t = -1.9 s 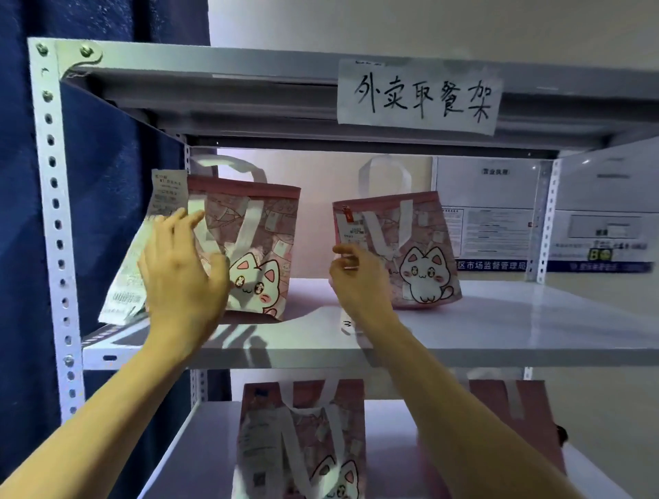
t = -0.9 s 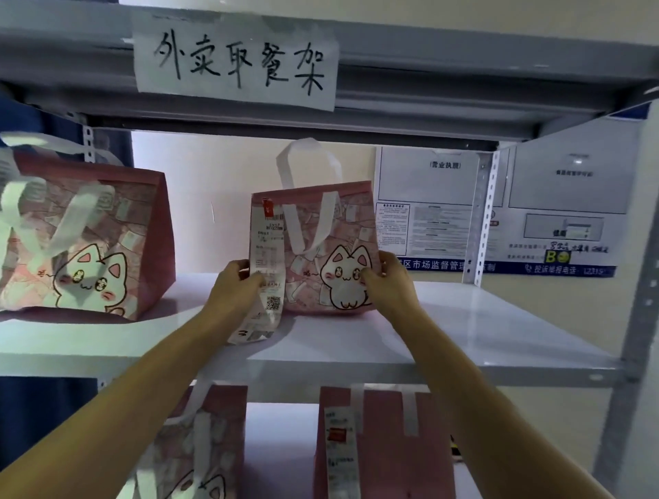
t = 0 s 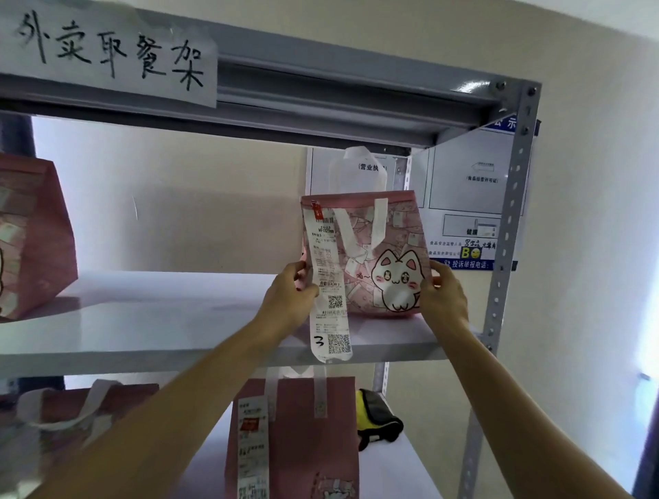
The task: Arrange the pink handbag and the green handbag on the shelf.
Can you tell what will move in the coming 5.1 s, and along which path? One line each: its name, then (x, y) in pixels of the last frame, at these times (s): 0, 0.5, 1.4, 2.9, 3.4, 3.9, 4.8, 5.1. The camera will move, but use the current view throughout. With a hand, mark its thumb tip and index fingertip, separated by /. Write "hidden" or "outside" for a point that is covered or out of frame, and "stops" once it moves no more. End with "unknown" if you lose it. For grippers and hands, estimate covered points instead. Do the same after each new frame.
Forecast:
pink cat-print bag with long receipt marked 3: (366, 255) (364, 254) (365, 251) (379, 253) stops
plain pink bag with receipt marked 2: (295, 442) (295, 442) (295, 442) (294, 445) (299, 446) outside (62, 400) (121, 294)
left hand: (314, 283)/(310, 263) (314, 284)/(312, 264) (314, 295)/(307, 271) (248, 473)/(237, 444) (242, 477)/(236, 451) outside outside outside
right hand: (426, 280)/(428, 261) (423, 280)/(429, 261) (412, 288)/(423, 264) (336, 471)/(348, 443) (350, 462)/(359, 437) outside (271, 368)/(256, 327) (272, 266)/(265, 236)

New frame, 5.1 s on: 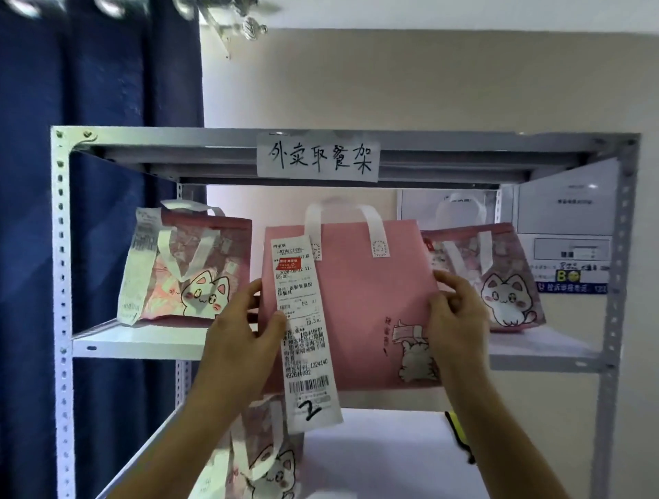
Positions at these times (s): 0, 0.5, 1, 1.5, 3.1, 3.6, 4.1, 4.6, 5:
plain pink bag with receipt marked 2: (350, 307) (348, 276) (342, 277) stops
left hand: (284, 310)/(281, 282) (292, 273)/(286, 249) (294, 279)/(283, 271) (290, 282)/(288, 271) (353, 311)/(354, 278) (350, 313)/(353, 284) (340, 344)/(342, 318) unknown
right hand: (436, 289)/(429, 269) (415, 258)/(413, 244) (394, 281)/(391, 274) (388, 289)/(388, 274) (545, 304)/(541, 300) (546, 271)/(541, 273) (509, 328)/(512, 319) unknown

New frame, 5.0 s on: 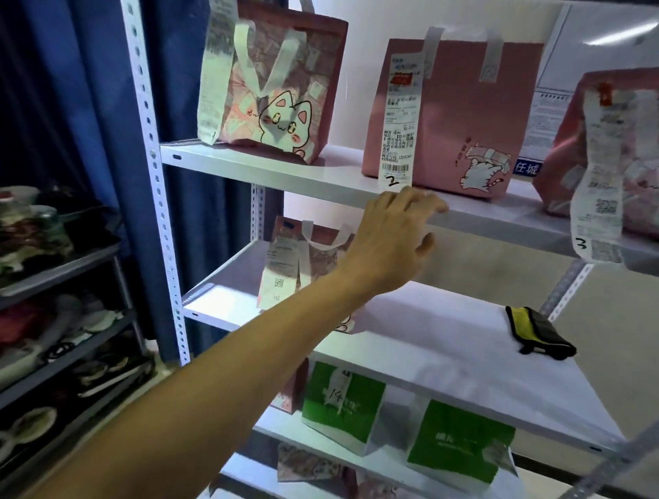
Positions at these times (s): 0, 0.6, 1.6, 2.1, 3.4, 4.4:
pink cat-print bag with receipt 046: (304, 262) (304, 262) (304, 262) (304, 262) (395, 285) (398, 295)

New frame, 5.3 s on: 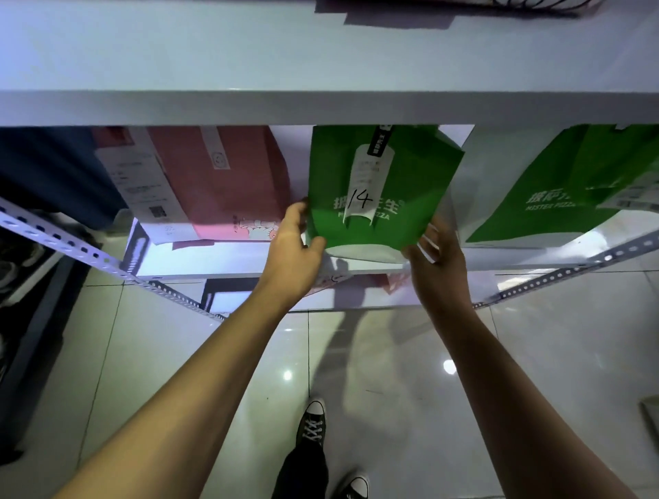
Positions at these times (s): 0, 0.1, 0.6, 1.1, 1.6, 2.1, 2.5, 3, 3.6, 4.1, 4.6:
green bag marked 14: (376, 192) (380, 199) (390, 318) (415, 410) hidden hidden hidden outside outside outside outside
left hand: (320, 237)/(316, 207) (321, 246)/(318, 215) (316, 336)/(322, 312) outside/(250, 492) unknown
right hand: (406, 247)/(420, 217) (415, 254)/(422, 234) (473, 347)/(461, 336) (587, 444)/(587, 441) unknown

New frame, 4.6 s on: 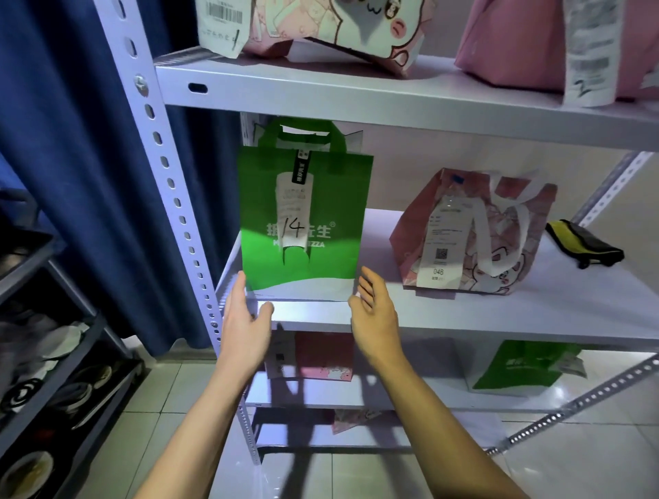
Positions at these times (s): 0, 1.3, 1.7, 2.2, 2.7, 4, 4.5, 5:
pink cat-print bag with receipt 046: (477, 233) (492, 233) (574, 242) (621, 248) stops
left hand: (265, 303)/(246, 267) (440, 268)/(436, 243) (526, 274)/(518, 250) (571, 285)/(564, 257) (547, 320)/(548, 297) outside/(434, 494) (391, 481)/(396, 469) (382, 455)/(387, 449)
right hand: (353, 299)/(358, 270) (535, 264)/(548, 244) (615, 278)/(625, 261) (655, 284)/outside (637, 324)/(647, 305) (461, 483)/(456, 465) (415, 450)/(412, 441) (401, 431)/(398, 426)

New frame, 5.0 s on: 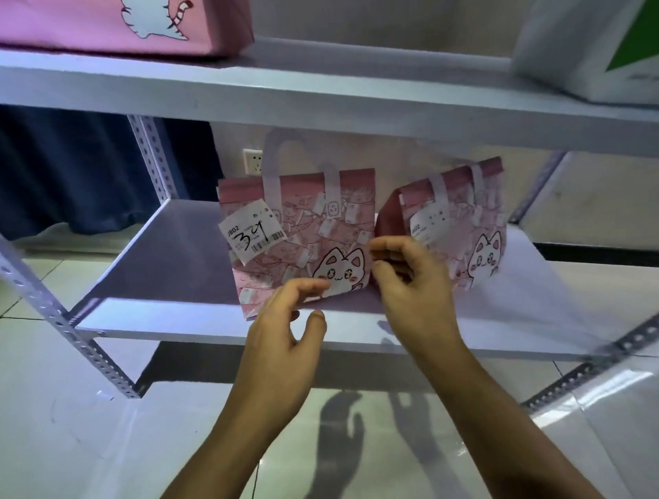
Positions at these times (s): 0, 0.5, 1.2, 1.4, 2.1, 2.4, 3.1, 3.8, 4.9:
pink cat-print bag with label 34: (301, 239) (298, 238) (294, 246) (294, 255) (228, 273) hidden hidden hidden hidden
left hand: (317, 308)/(331, 285) (264, 282)/(268, 257) (237, 289)/(219, 260) (228, 295)/(211, 258) (53, 341)/(58, 276) unknown
right hand: (377, 263)/(369, 246) (348, 264)/(359, 263) (356, 263)/(353, 265) (370, 268)/(362, 267) (397, 319)/(372, 303) unknown

